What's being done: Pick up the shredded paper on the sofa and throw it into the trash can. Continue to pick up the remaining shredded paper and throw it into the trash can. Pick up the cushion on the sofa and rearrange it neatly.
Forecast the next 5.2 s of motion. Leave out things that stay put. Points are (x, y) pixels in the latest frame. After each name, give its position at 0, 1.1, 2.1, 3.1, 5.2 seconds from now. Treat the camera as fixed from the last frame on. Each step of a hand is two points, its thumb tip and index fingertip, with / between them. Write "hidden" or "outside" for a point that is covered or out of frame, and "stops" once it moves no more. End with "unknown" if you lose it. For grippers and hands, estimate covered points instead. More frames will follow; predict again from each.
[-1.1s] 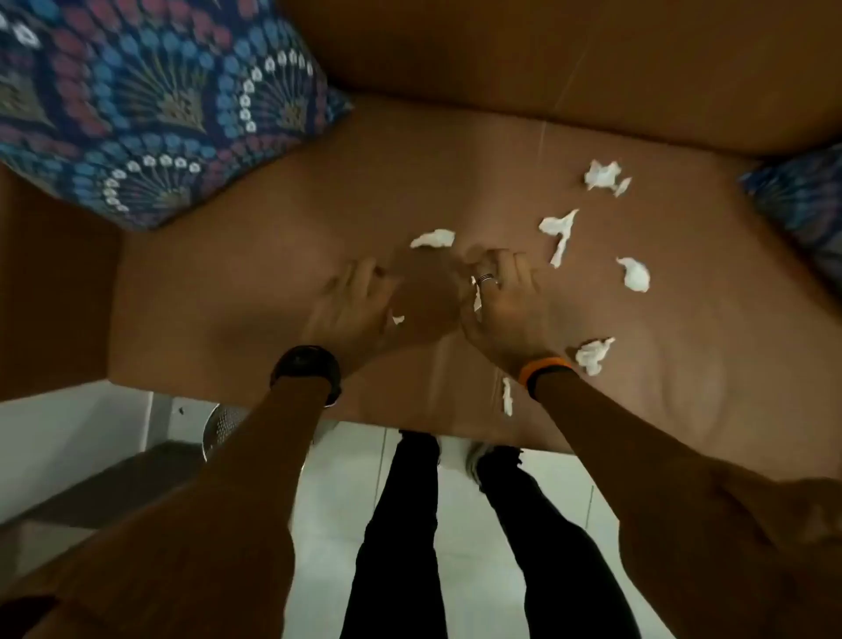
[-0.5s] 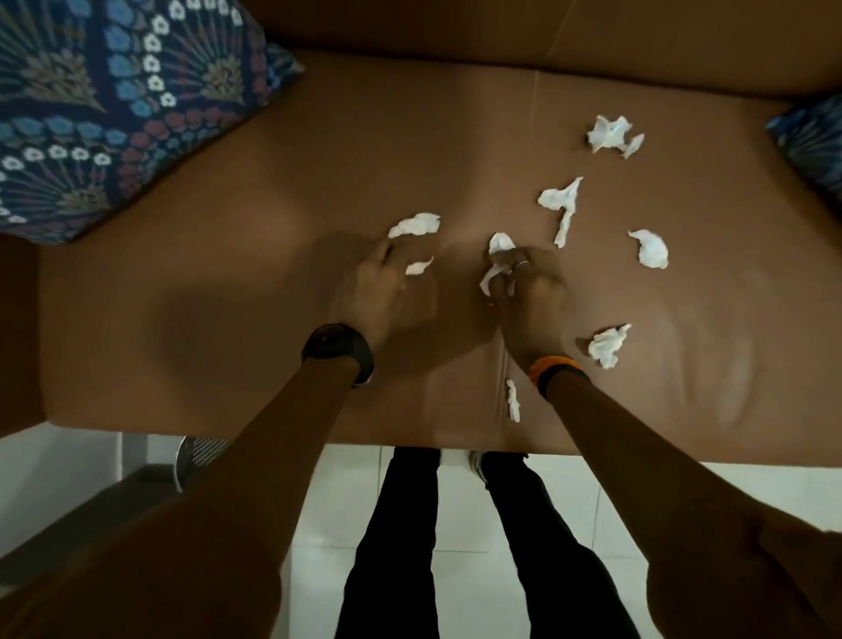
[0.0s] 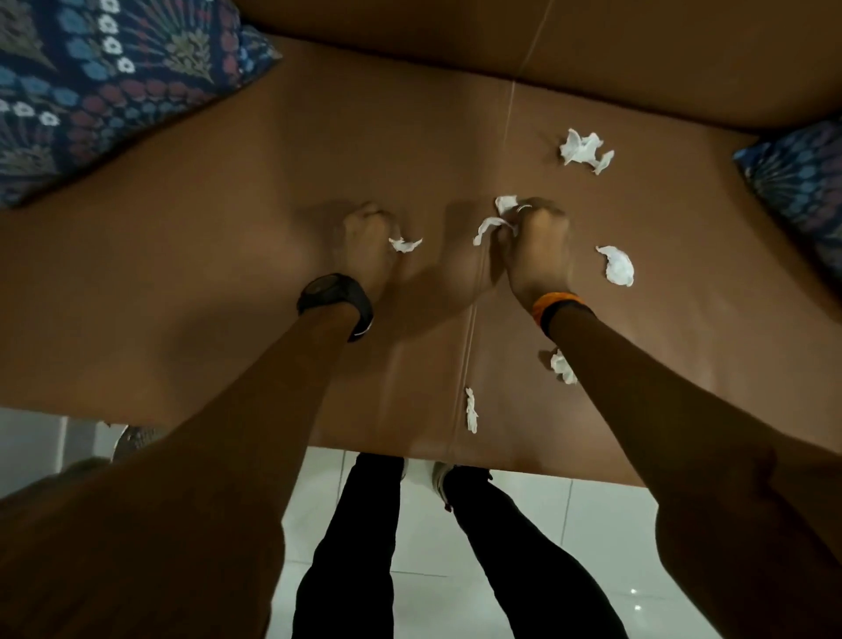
small white paper scrap: (405, 244) (176, 479) hidden hidden hidden
curled white paper scrap: (495, 221) (187, 468) hidden hidden hidden
blue floral cushion: (99, 79) (99, 79) (99, 79) (99, 79) outside
left hand: (394, 231)/(389, 233) (184, 480)/(152, 462) (498, 401)/(513, 386) (576, 153)/(578, 129) outside
right hand: (514, 228)/(510, 223) (195, 477)/(180, 453) (580, 376)/(574, 366) (598, 178)/(616, 140) (45, 114)/(87, 0)

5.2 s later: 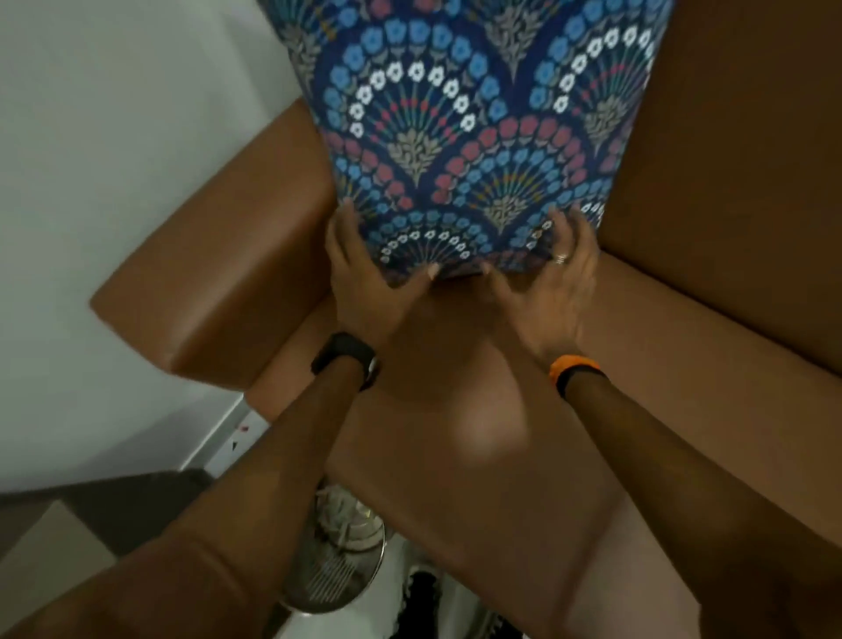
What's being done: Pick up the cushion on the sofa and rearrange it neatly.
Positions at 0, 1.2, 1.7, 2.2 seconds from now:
blue floral cushion: (474, 125) (601, 196) stops
left hand: (436, 264)/(351, 206) (597, 323)/(516, 261) outside outside
right hand: (483, 262)/(548, 214) (672, 351)/(756, 347) unknown

